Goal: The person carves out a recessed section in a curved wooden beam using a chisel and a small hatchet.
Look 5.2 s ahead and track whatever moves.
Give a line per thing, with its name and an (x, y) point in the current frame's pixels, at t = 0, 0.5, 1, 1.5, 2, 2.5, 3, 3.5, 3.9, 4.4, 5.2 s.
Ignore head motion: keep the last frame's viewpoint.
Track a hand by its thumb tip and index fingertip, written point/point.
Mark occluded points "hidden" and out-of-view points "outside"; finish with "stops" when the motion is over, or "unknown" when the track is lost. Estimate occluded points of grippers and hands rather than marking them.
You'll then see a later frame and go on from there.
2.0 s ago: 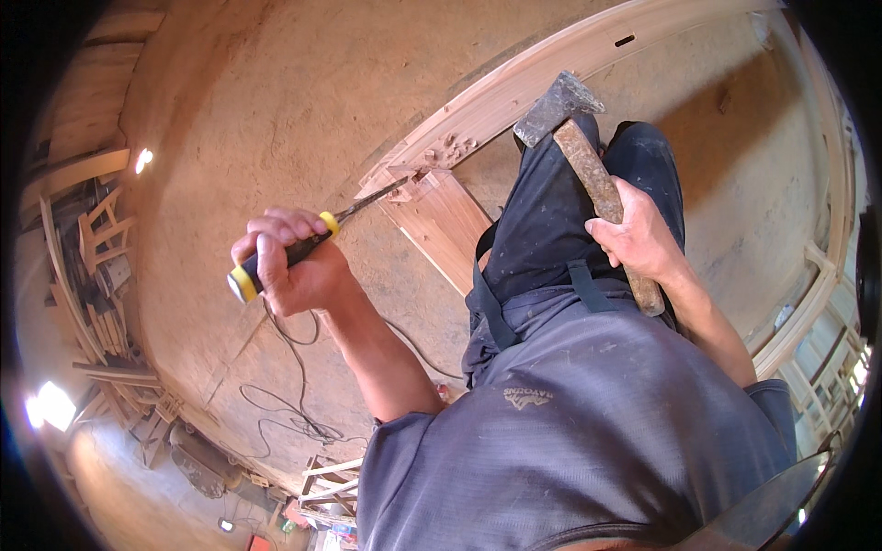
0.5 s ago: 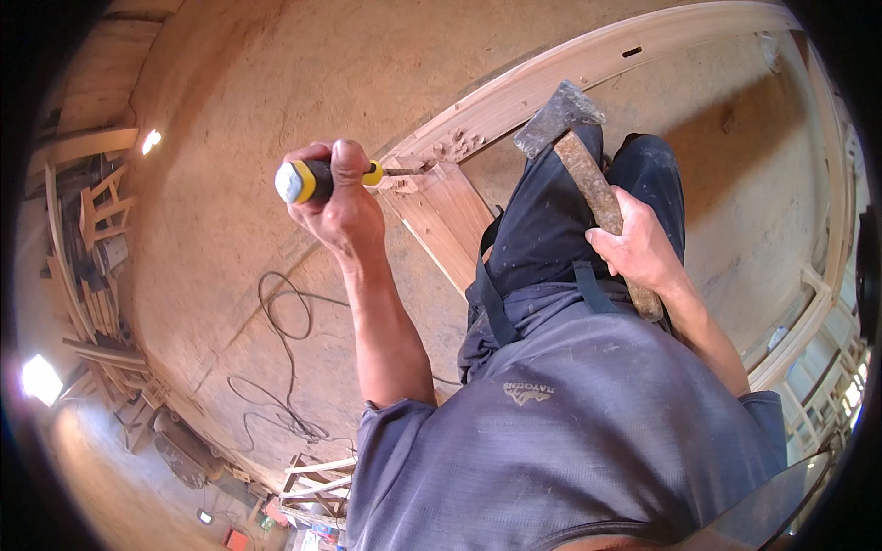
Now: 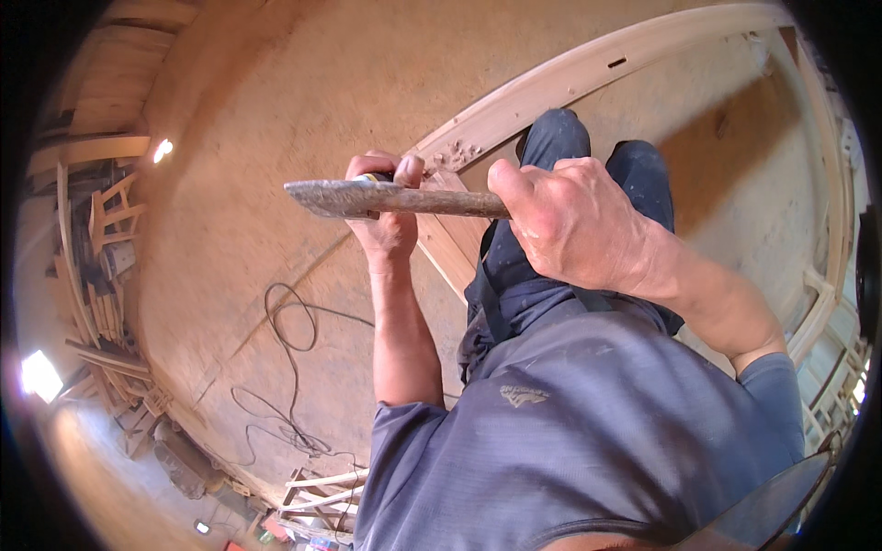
chisel with yellow and black handle: (373, 178) (381, 175) (390, 165) (419, 165) (398, 159) (391, 180) (392, 197) (379, 174) (400, 222) (311, 139) (336, 170)
small hatchet with wooden handle: (413, 201) (397, 156) (568, 34) (437, 158) (420, 140) (426, 170) (556, 195) (547, 199) (549, 200) (548, 197) (556, 195)
left hand: (416, 158)/(400, 174) (424, 156)/(406, 160) (439, 151)/(418, 161) (452, 144)/(424, 154) (439, 156)/(422, 150) (441, 151)/(419, 165) (413, 154)/(413, 173) (406, 147)/(405, 163) (416, 171)/(406, 190) (274, 124)/(241, 124) (354, 133)/(345, 156)
right hand: (528, 211)/(523, 196) (511, 208)/(511, 175) (505, 184)/(516, 164) (531, 186)/(525, 161) (522, 188)/(523, 157) (525, 196)/(526, 182) (580, 244)/(587, 220) stops

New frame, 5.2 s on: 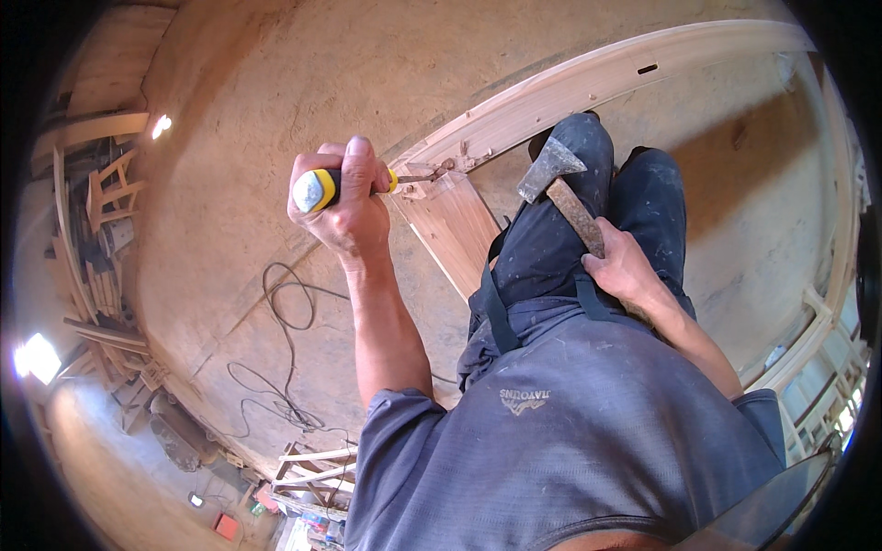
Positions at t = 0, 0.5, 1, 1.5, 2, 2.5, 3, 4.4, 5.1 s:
chisel with yellow and black handle: (336, 186) (374, 154) (381, 158) (394, 155) (381, 151) (366, 146) (399, 211) (441, 253) (304, 253)
small hatchet with wooden handle: (569, 205) (584, 156) (467, 37) (632, 61) (423, 177) (614, 200) (601, 187) (620, 126) (586, 177)
left hand: (357, 143)/(346, 170) (412, 121)/(403, 149) (421, 129)/(411, 152) (434, 136)/(422, 146) (429, 133)/(419, 152) (408, 131)/(406, 147) (432, 198)/(407, 203) (474, 250)/(458, 260) (302, 243)/(304, 237)
right hand: (589, 256)/(593, 233) (596, 214)/(604, 199) (564, 146)/(582, 127) (531, 198)/(545, 144) (539, 208)/(539, 182) (608, 248)/(609, 231) (602, 234)/(601, 219) (623, 165)/(617, 156) (584, 236)/(588, 212)

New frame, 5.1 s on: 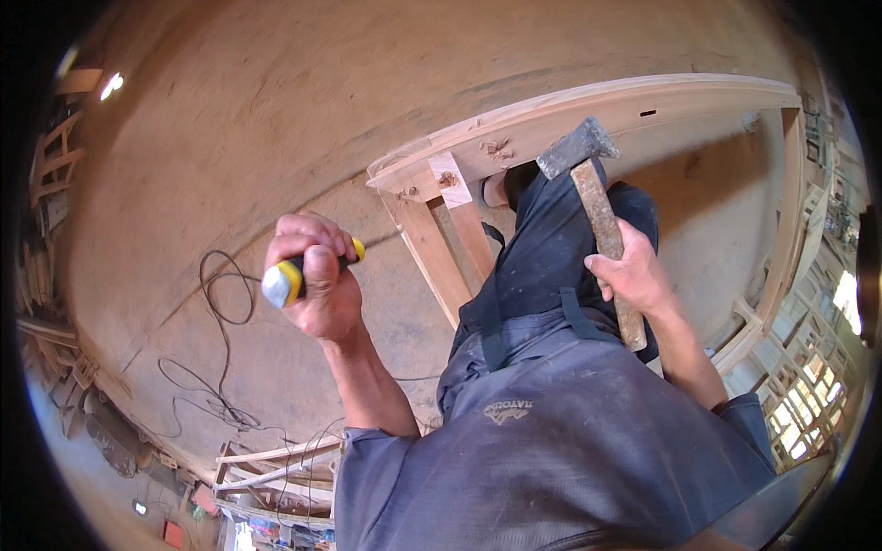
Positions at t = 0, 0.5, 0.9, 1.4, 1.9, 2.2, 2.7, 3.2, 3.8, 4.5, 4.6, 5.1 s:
chisel with yellow and black handle: (328, 263) (377, 194) (423, 153) (416, 207) (367, 214) (414, 195) (359, 184) (368, 248) (521, 266) (505, 240) (507, 235) (461, 263)
small hatchet with wooden handle: (597, 207) (597, 205) (630, 178) (589, 186) (590, 212) (601, 182) (556, 206) (601, 231) (616, 232) (603, 279) (669, 314) (629, 257)
left hand: (329, 251)/(326, 243) (436, 167)/(423, 182) (473, 146)/(460, 160) (442, 175)/(442, 177) (402, 182)/(396, 201) (458, 173)/(448, 188) (392, 158)/(388, 174) (392, 202)/(386, 219) (547, 227)/(533, 247) (520, 199)/(514, 220) (519, 194)/(514, 216) (504, 245)/(487, 252)
right hand: (591, 259)/(591, 237) (592, 259)/(593, 239) (611, 242)/(616, 211) (604, 257)/(621, 238) (589, 273)/(604, 251) (604, 256)/(623, 236) (595, 272)/(610, 252) (601, 289)/(611, 264) (609, 288)/(622, 277) (605, 300)/(608, 295) (623, 325)/(629, 321) (607, 304)/(623, 297)

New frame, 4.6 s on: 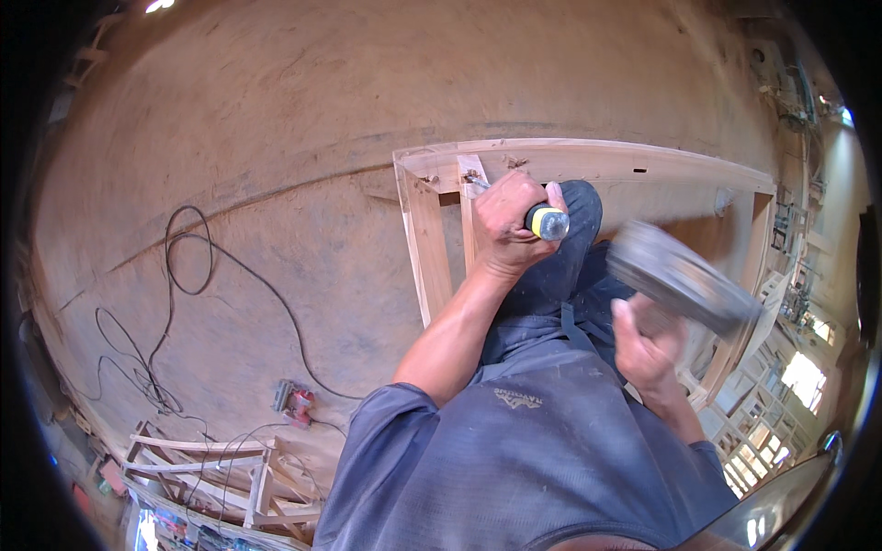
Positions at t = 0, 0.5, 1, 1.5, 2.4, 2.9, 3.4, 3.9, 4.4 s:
chisel with yellow and black handle: (535, 218) (491, 232) (545, 259) (539, 259) (555, 200) (537, 215) (409, 192) (480, 154) (537, 191)
small hatchet with wooden handle: (666, 296) (625, 264) (622, 264) (660, 307) (768, 380) (620, 245) (620, 265) (613, 248) (611, 226)
left hand: (552, 185)/(546, 201) (532, 224)/(518, 225) (562, 229)/(553, 242) (562, 229)/(545, 242) (575, 199)/(558, 196) (548, 206)/(531, 203) (429, 195)/(418, 168) (522, 167)/(511, 158) (551, 200)/(543, 188)
right hand: (625, 307)/(632, 301) (601, 304)/(615, 298) (602, 305)/(617, 301) (608, 314)/(619, 305) (711, 347)/(730, 337) (607, 287)/(620, 279) (604, 313)/(617, 308) (602, 301)/(616, 298) (609, 286)/(622, 277)

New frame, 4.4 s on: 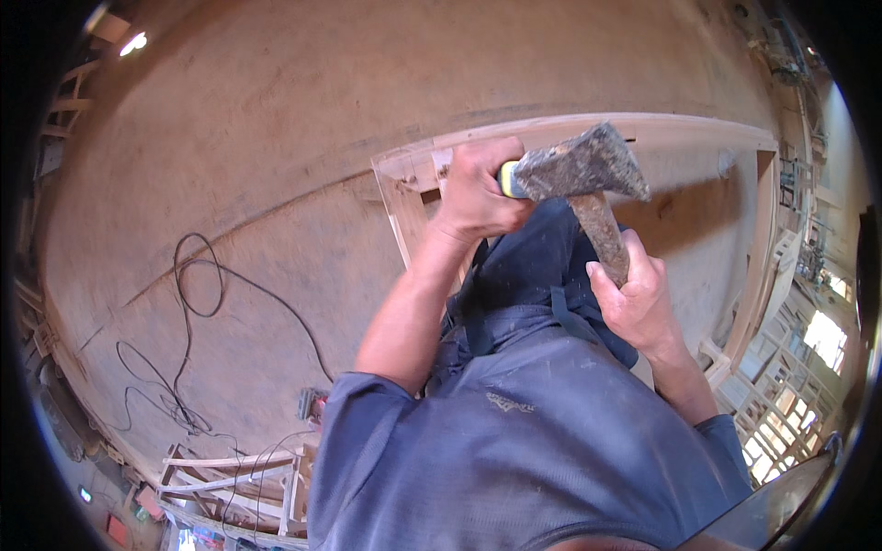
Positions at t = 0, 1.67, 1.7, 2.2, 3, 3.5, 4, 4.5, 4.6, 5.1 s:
chisel with yellow and black handle: (506, 179) (446, 155) (462, 155) (417, 149) (539, 179) (534, 204) (528, 159) (538, 157) (529, 157) (528, 158)
small hatchet with wooden handle: (590, 205) (636, 220) (642, 217) (589, 200) (675, 242) (698, 262) (661, 234) (657, 216) (620, 209) (654, 237)
left hand: (523, 186)/(512, 175) (484, 161)/(478, 156) (492, 161)/(487, 158) (448, 155)/(444, 156) (576, 185)/(574, 175) (557, 188)/(546, 187) (576, 152)/(572, 149) (569, 155)/(561, 144) (584, 154)/(569, 141) (574, 149)/(569, 142)
right hand: (595, 268)/(608, 257) (612, 276)/(623, 272) (616, 272)/(627, 267) (598, 268)/(612, 254) (640, 281)/(649, 282) (632, 282)/(644, 284) (623, 283)/(635, 279) (617, 258)/(631, 257) (605, 258)/(619, 256) (621, 279)/(631, 278)

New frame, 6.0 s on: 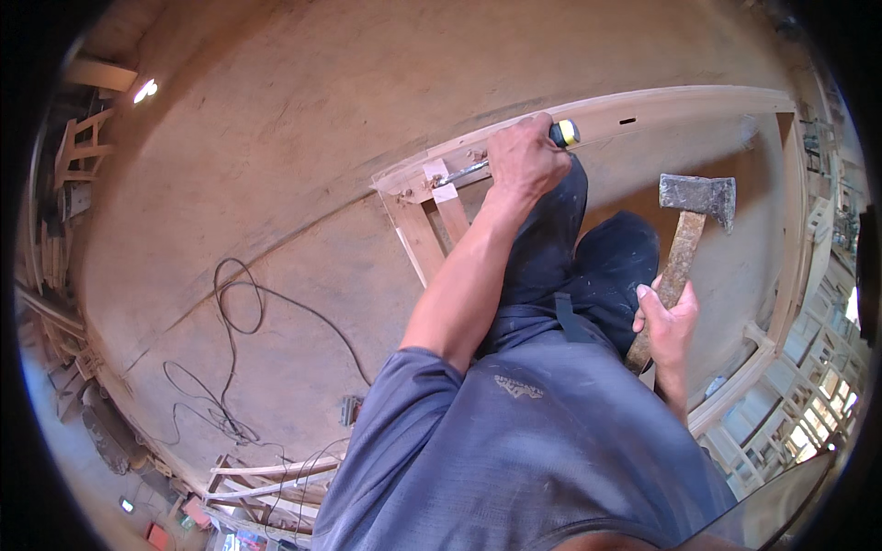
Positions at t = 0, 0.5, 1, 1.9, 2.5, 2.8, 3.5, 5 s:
chisel with yellow and black handle: (513, 156) (475, 167) (402, 178) (341, 194) (366, 193) (455, 228) (501, 221) (405, 197)
small hatchet with wooden handle: (685, 242) (683, 247) (672, 235) (642, 242) (634, 248) (635, 249) (591, 270) (604, 249)
left hand: (548, 145)/(544, 138) (530, 159)/(524, 153) (427, 186)/(411, 185) (354, 180)/(326, 165) (366, 155)/(362, 179) (471, 178)/(466, 200) (518, 186)/(504, 207) (436, 188)/(428, 197)
right hand: (643, 286)/(653, 286) (644, 290)/(654, 289) (640, 289)/(651, 287) (625, 300)/(634, 291) (620, 306)/(633, 296) (622, 306)/(636, 296) (597, 303)/(606, 297) (606, 307)/(621, 297)

